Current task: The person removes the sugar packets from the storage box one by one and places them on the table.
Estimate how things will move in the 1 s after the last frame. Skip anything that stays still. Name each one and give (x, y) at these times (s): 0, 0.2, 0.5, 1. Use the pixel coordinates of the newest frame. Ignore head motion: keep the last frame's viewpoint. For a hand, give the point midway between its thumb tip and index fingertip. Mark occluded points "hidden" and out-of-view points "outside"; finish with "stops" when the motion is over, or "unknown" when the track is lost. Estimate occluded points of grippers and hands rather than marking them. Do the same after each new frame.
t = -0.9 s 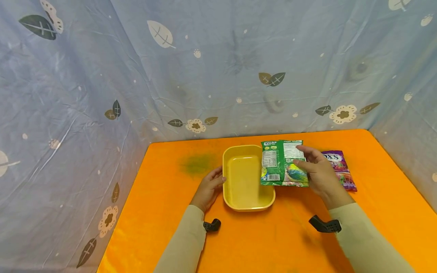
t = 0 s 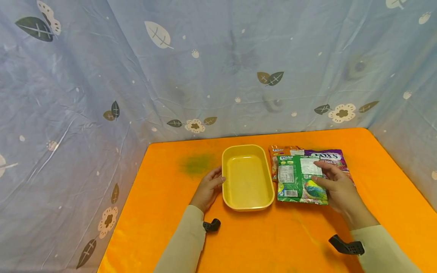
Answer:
green candy packet: (302, 180) (300, 186) (299, 196) (300, 204)
right hand: (314, 169) (312, 175) (309, 185) (310, 195)

